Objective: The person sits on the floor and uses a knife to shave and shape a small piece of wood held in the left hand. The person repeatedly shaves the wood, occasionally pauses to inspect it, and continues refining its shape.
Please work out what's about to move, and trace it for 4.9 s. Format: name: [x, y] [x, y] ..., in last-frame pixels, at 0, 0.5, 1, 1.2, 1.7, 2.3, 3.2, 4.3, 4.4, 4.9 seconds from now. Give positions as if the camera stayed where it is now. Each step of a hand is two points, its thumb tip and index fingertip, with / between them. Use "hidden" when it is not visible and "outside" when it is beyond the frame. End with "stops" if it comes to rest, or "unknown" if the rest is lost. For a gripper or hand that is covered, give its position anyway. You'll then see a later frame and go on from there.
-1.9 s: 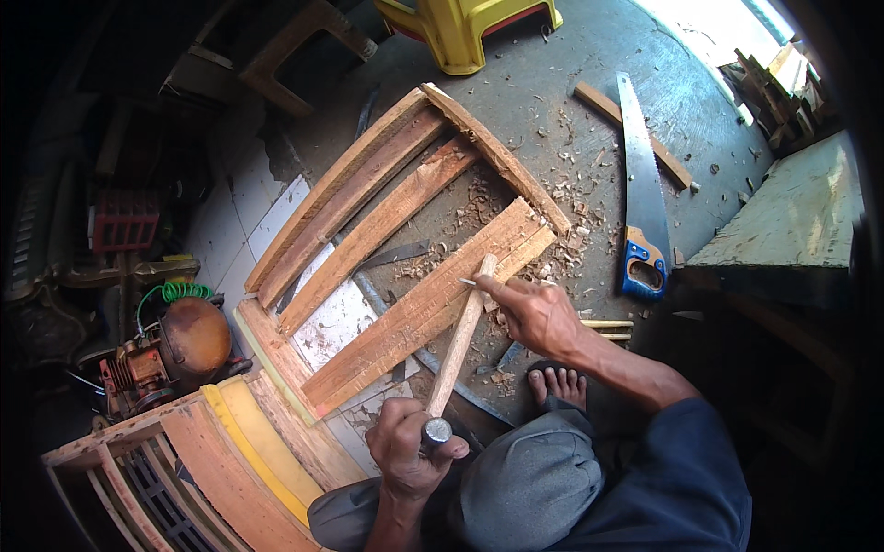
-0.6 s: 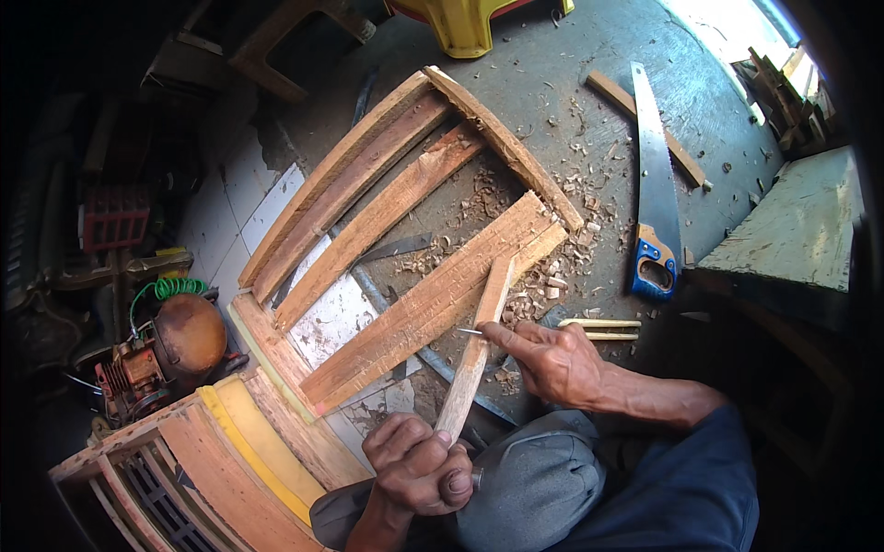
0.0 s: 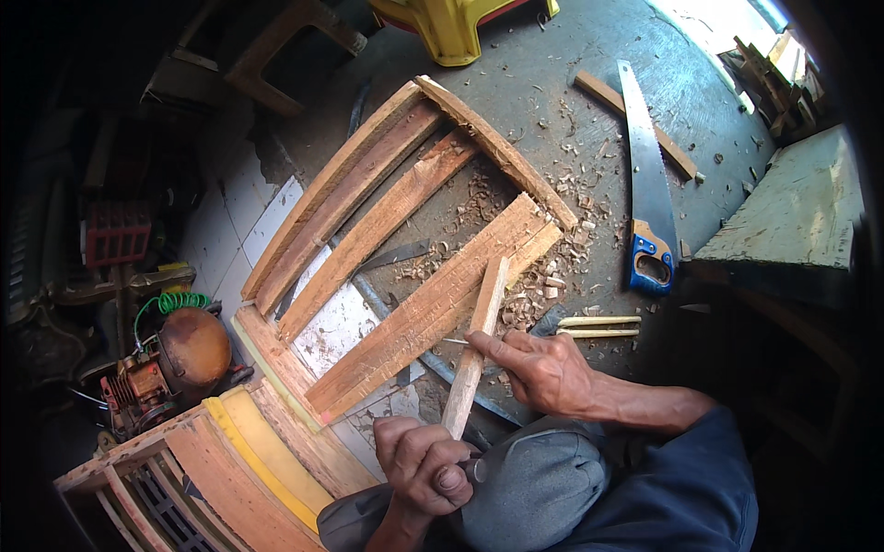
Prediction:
claw hammer with wooden handle: [468, 373] [469, 364] [471, 361] [463, 360] [447, 368] [465, 369] [433, 368] [405, 375] [406, 372] [427, 367]
small carving knife: [466, 342] [454, 349] [484, 280] [485, 265] [440, 357] [477, 281] [479, 279] [461, 266] [471, 272] [497, 270]
left hand: [458, 455]/[462, 454] [427, 451]/[444, 452] [382, 452]/[407, 432] [373, 445]/[376, 400] [342, 441]/[345, 392] [378, 436]/[339, 376] [328, 417]/[349, 386] [314, 400]/[367, 390] [290, 396]/[351, 394] [318, 364]/[364, 363]
right hand: [520, 361]/[478, 323] [507, 375]/[460, 339] [513, 315]/[488, 277] [508, 336]/[474, 300] [489, 380]/[449, 345] [504, 308]/[481, 271] [493, 306]/[481, 271] [481, 293]/[471, 262] [483, 290]/[483, 272] [504, 287]/[514, 290]

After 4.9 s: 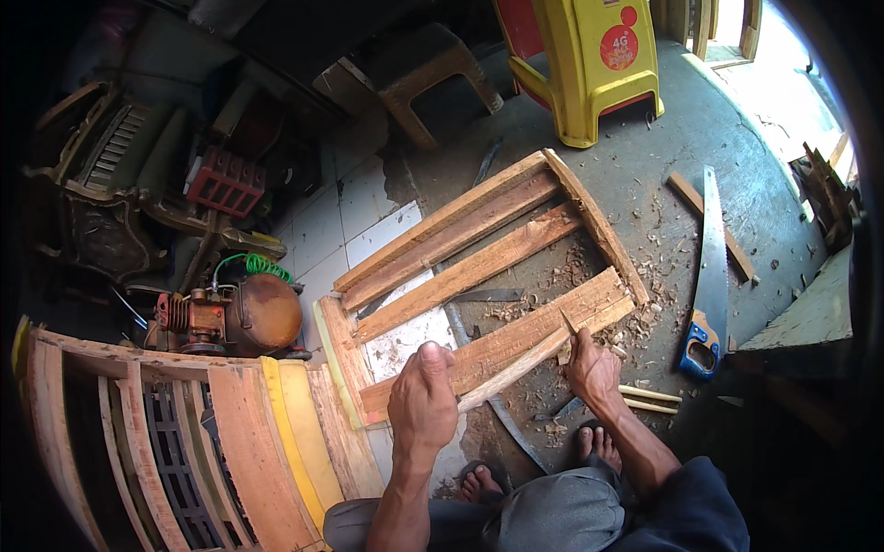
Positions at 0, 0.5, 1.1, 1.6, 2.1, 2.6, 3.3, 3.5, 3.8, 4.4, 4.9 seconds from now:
claw hammer with wooden handle: [506, 377] [510, 386] [519, 391] [519, 389] [521, 395] [531, 391] [519, 392] [522, 393] [523, 397] [530, 394] [523, 399]
small carving knife: [570, 327] [513, 387] [556, 367] [519, 377] [516, 397] [555, 358] [505, 408] [503, 414] [521, 400] [505, 416] [498, 424]
left hand: [422, 345]/[450, 364] [450, 366]/[427, 347] [514, 385]/[480, 363] [525, 385]/[472, 357] [495, 403]/[470, 377] [469, 399]/[455, 369] [453, 403]/[437, 368] [453, 405]/[438, 365] [454, 418]/[430, 368] [454, 425]/[426, 359] [427, 428]/[410, 359]
right hand: [573, 343]/[580, 348] [524, 405]/[534, 405] [567, 379]/[575, 382] [539, 409]/[548, 407] [536, 409]/[544, 407] [563, 381]/[570, 379] [534, 426]/[542, 414] [529, 441]/[529, 426] [549, 432]/[552, 415] [540, 448]/[545, 423] [529, 459]/[528, 434]

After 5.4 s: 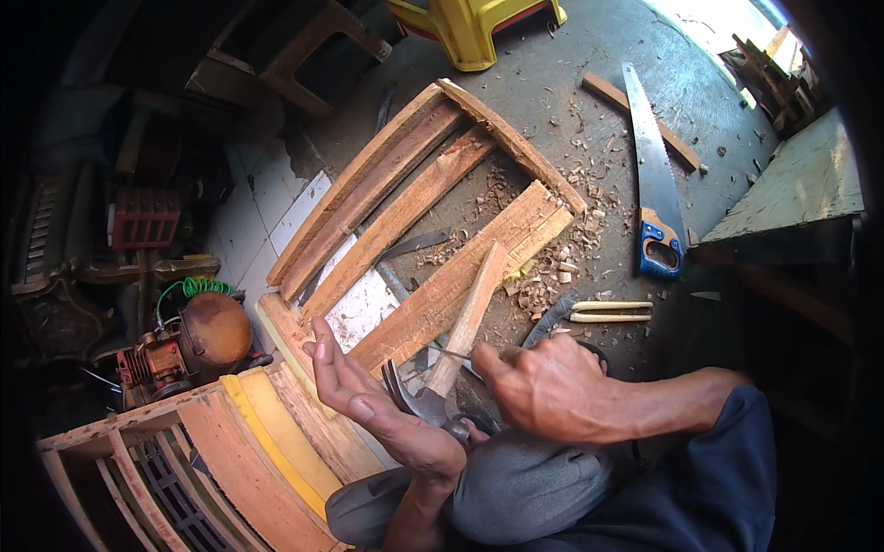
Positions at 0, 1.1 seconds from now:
claw hammer with wooden handle: [459, 345] [441, 332]
small carving knife: [459, 356] [475, 293]
left hand: [350, 396]/[323, 326] [327, 376]/[339, 318]
right hand: [503, 384]/[496, 361] [486, 320]/[497, 321]

